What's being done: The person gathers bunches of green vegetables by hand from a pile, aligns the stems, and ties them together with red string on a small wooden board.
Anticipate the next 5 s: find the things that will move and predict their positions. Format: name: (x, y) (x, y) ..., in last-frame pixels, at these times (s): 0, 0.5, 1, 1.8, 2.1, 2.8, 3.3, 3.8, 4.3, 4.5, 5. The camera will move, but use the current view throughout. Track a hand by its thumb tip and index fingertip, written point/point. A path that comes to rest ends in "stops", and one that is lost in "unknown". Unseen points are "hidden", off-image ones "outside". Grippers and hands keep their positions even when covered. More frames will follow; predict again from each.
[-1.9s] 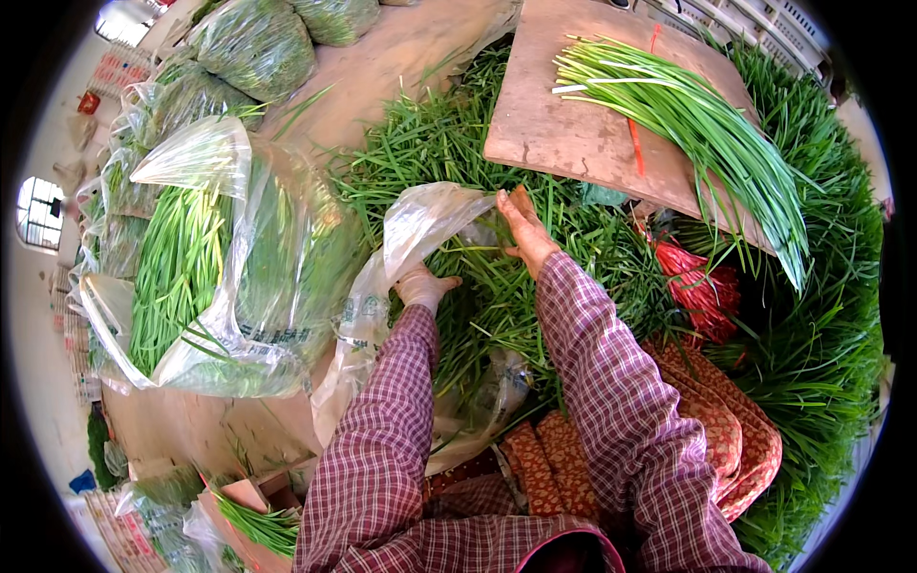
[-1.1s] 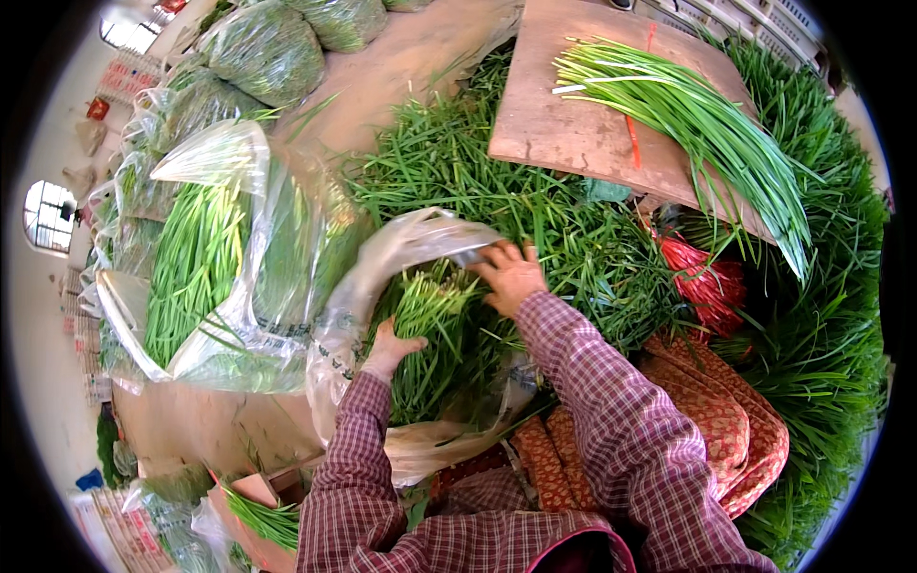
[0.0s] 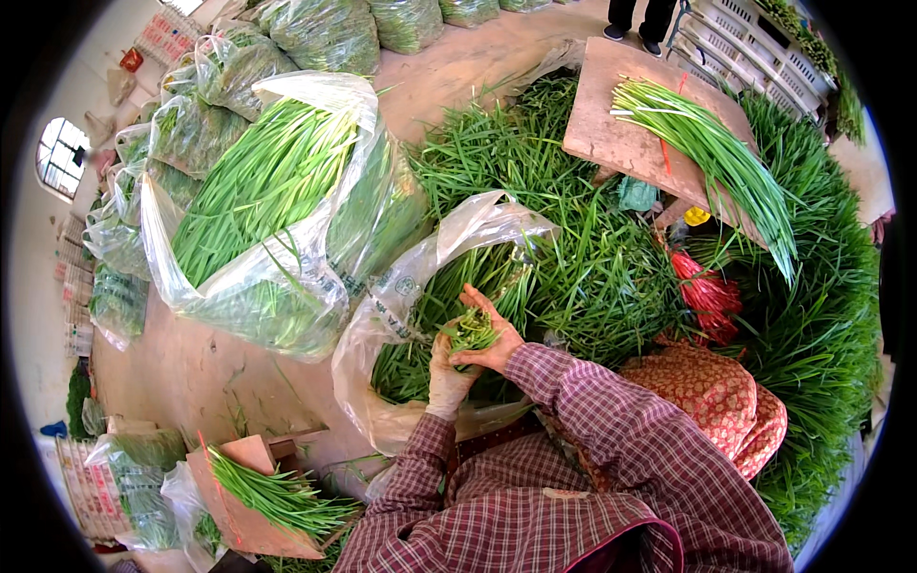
bunch of green garlic chives: (467, 338) (488, 326) (570, 235) (553, 320) (553, 321) (550, 327) (550, 310) (578, 265) (506, 205) (512, 211) (554, 225)
left hand: (485, 362)/(457, 329) (497, 368)/(463, 316) (403, 373)/(397, 341) (528, 348)/(566, 307) (516, 364)/(569, 330) (525, 356)/(562, 338) (552, 318)/(552, 308) (581, 370)/(561, 287) (497, 284)/(450, 227) (467, 255)/(466, 225) (500, 263)/(482, 200)
right hand: (453, 364)/(464, 287) (483, 293)/(481, 283) (663, 121)/(654, 106) (562, 195)/(553, 180) (615, 172)/(595, 127) (571, 165)/(560, 101) (558, 263)/(584, 208) (589, 222)/(602, 190) (647, 212)/(706, 150) (647, 233)/(700, 152) (643, 214)/(677, 183)

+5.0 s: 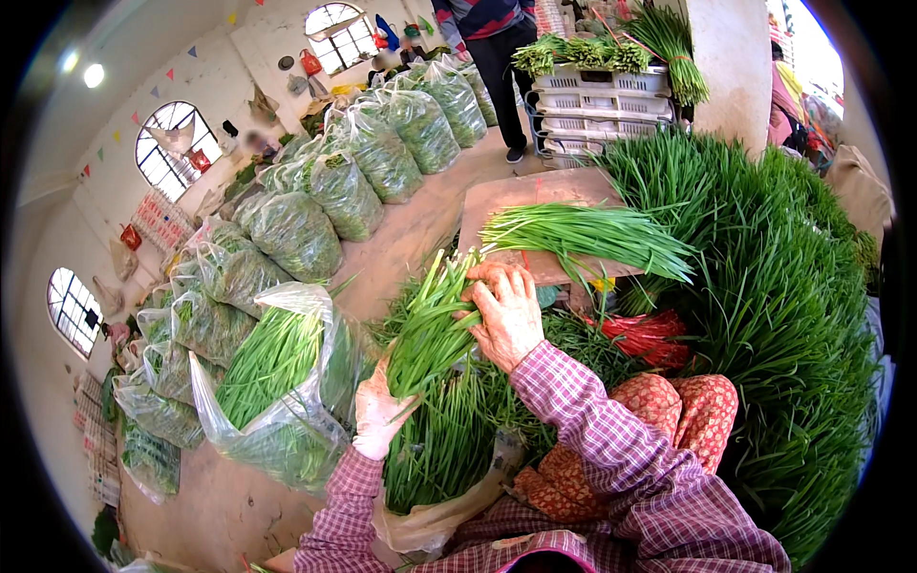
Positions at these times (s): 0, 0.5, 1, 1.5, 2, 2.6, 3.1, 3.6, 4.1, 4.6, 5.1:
bunch of green garlic chives: (424, 348) (404, 360) (395, 365) (406, 368) (393, 383) (403, 393) (417, 393) (423, 398) (415, 405) stops
left hand: (409, 380)/(395, 348) (389, 394)/(360, 356) (385, 389)/(367, 343) (387, 387)/(374, 341) (355, 406)/(367, 352) (366, 392)/(389, 357) (413, 432)/(420, 428) (421, 443)/(426, 441) (412, 448)/(419, 444) stops
right hand: (466, 320)/(470, 294) (553, 263)/(561, 258) (471, 324)/(481, 302) (470, 331)/(478, 320) (552, 303)/(559, 296) (516, 303)/(523, 301) (535, 321)/(544, 316) (480, 304)/(489, 296) (478, 344)/(487, 333) (480, 341)/(479, 312) (480, 328)/(482, 318)

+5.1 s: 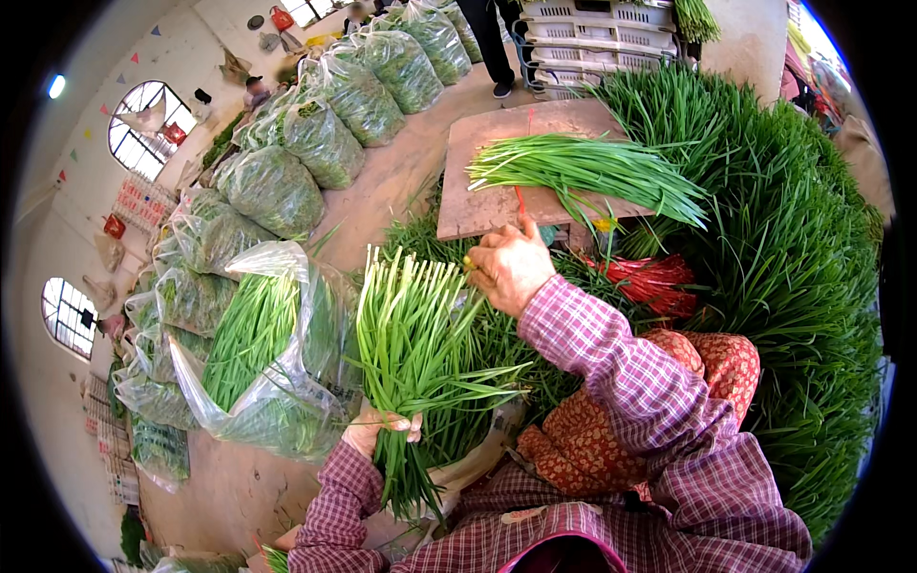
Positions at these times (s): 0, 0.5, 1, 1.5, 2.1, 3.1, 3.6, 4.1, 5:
bunch of green garlic chives: (404, 370) (400, 371) (409, 372) (427, 376) (420, 387) (424, 385) (428, 383) (429, 390) (428, 380)
left hand: (406, 420)/(414, 416) (404, 420)/(413, 417) (422, 415)/(430, 403) (422, 425)/(438, 416) (412, 437)/(420, 425) (425, 432)/(400, 390) (425, 430)/(409, 390) (421, 432)/(405, 398) (418, 419)/(405, 380)
right hand: (472, 278)/(474, 265) (506, 265)/(517, 251) (435, 324)/(441, 299) (482, 264)/(473, 253) (487, 269)/(489, 249) (570, 195)/(576, 191) (477, 331)/(483, 323) (497, 290)/(499, 263) (486, 296)/(484, 282)

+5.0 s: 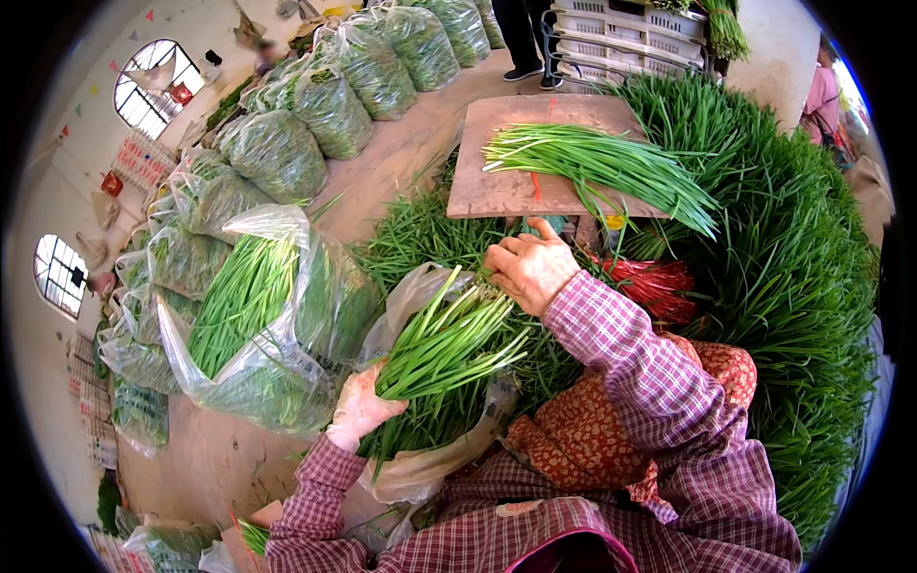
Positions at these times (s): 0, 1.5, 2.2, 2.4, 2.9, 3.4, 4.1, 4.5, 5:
bunch of green garlic chives: (426, 361) (389, 350) (371, 299) (364, 296) (370, 319) (379, 329) (358, 337) (374, 339) (449, 333)
left hand: (410, 401)/(400, 359) (350, 363)/(366, 316) (365, 291)/(391, 249) (354, 306)/(345, 267) (379, 344)/(387, 345) (386, 369)/(404, 370) (364, 371)/(382, 368) (385, 374)/(401, 374) (459, 378)/(480, 376)
right hand: (494, 279)/(493, 264) (524, 226)/(520, 177) (475, 277)/(466, 244) (509, 284)/(515, 266) (493, 299)/(505, 274) (441, 257)/(450, 220) (489, 332)/(501, 309) (462, 298)/(449, 310) (462, 243)/(452, 248)

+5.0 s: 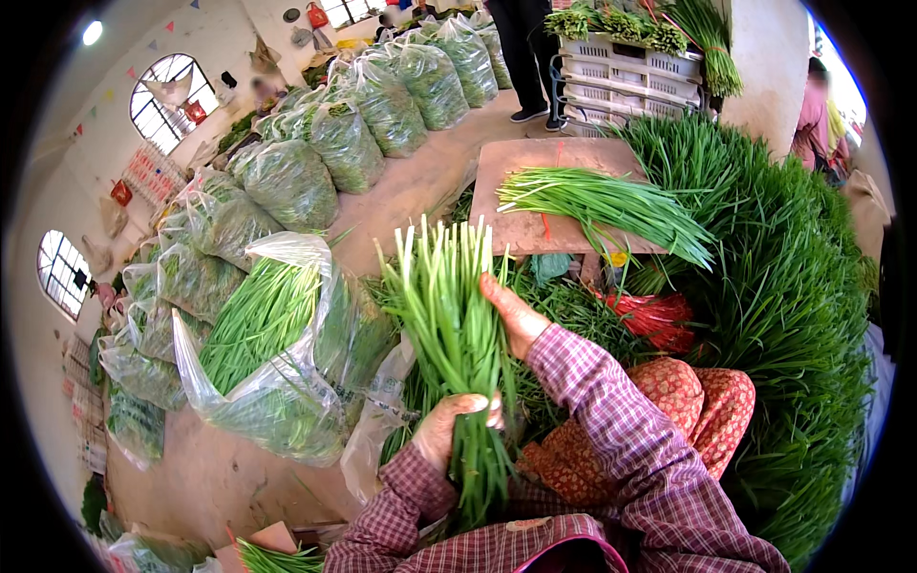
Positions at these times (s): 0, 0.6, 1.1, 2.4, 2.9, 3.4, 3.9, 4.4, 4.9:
bunch of green garlic chives: (466, 361) (520, 398) (481, 414) (514, 401) (408, 392) (481, 404) (500, 409) (494, 412) (482, 417)
left hand: (475, 402)/(494, 402) (501, 479)/(524, 442) (393, 375)/(417, 333) (442, 345)/(438, 329) (274, 307)/(281, 290) (396, 327)/(409, 304) (453, 342)/(470, 316) (463, 358)/(486, 296) (443, 359)/(456, 288)
right hand: (480, 278)/(466, 283) (525, 332)/(480, 344) (442, 393)/(434, 328) (488, 303)/(483, 285) (631, 162)/(624, 155) (413, 303)/(426, 280) (442, 306)/(456, 263) (490, 206)/(490, 219) (478, 326)/(473, 295)

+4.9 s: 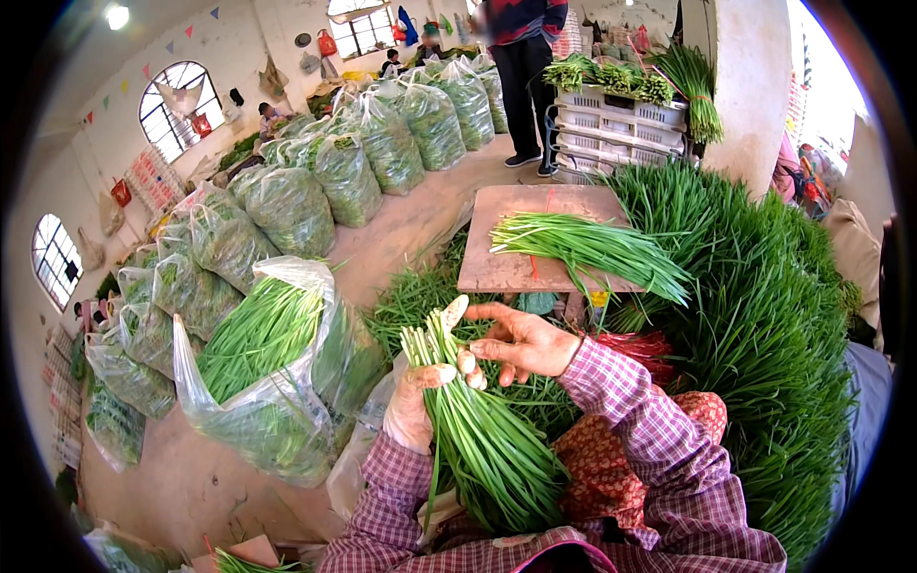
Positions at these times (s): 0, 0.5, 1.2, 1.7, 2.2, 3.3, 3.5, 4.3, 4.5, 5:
bunch of green garlic chives: (479, 427) (479, 416) (477, 401) (459, 385) (457, 396) (417, 319) (397, 303) (399, 306) (412, 333) (500, 353)
left hand: (448, 372)/(460, 315) (450, 360)/(466, 308) (454, 351)/(471, 318) (448, 327)/(443, 295) (455, 333)/(455, 293) (365, 222)/(365, 209) (310, 217)/(312, 201) (312, 243)/(309, 228) (446, 288)/(437, 274) (604, 377)/(607, 366)
right hand: (479, 346)/(474, 322) (520, 283)/(519, 268) (463, 302)/(475, 301) (459, 307)/(460, 289) (513, 247)/(517, 231) (471, 347)/(469, 336) (531, 375)/(529, 368) (531, 415)/(524, 398) (530, 371)/(537, 319) (543, 413)/(536, 362)

